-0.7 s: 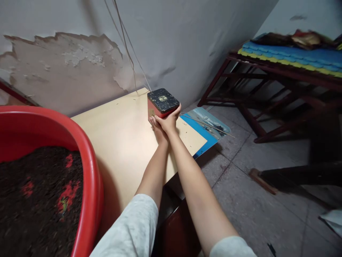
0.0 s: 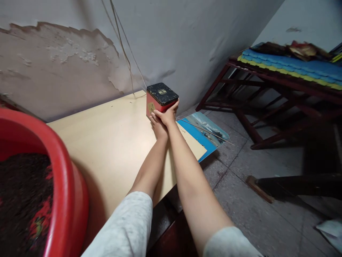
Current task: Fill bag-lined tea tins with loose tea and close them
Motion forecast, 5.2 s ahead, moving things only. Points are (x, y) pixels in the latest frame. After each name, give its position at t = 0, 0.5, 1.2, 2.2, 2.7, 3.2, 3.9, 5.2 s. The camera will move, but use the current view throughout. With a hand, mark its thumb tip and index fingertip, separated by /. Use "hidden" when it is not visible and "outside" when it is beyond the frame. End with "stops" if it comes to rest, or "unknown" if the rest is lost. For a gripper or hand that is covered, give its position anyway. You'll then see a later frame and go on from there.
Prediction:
red tea tin with black lid: (161, 101) (160, 110) stops
left hand: (162, 121)/(158, 113) (176, 145)/(172, 140) unknown
right hand: (157, 110)/(179, 98) (178, 129)/(175, 127) unknown

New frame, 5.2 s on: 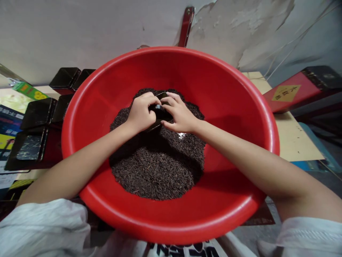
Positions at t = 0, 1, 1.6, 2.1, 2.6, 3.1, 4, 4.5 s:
red tea tin with gold interior: (159, 114) (158, 114) (158, 122) (156, 117) (165, 116) (163, 122) stops
black tin lid with gold underside: (159, 109) (155, 75) (129, 116) (127, 119) stops
clear plastic liner bag: hidden (159, 113) (159, 113) (161, 116) (163, 118) (162, 112) (175, 120) (160, 114)
left hand: (151, 111)/(159, 110) (145, 85)/(140, 85) (135, 120)/(130, 118) (162, 124)/(163, 124) (153, 116)/(155, 119) (153, 111)/(159, 114) (160, 118)/(161, 122) (156, 134)/(153, 141)
right hand: (160, 120)/(157, 112) (169, 106)/(168, 97) (174, 120)/(168, 116) (171, 120)/(166, 120) (171, 111)/(171, 104) (162, 107)/(163, 106) (182, 123)/(170, 101) (167, 111)/(165, 102)

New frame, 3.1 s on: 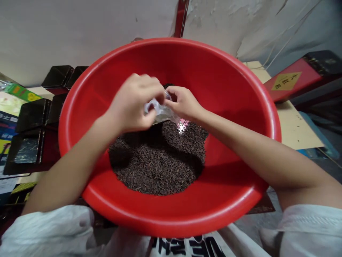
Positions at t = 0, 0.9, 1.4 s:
clear plastic liner bag: (160, 107) (174, 115) (159, 110)
left hand: (151, 106)/(156, 108) (159, 113)/(159, 117) (155, 129)/(152, 137)
right hand: (160, 102)/(160, 101) (182, 117)/(168, 96) (165, 106)/(163, 96)

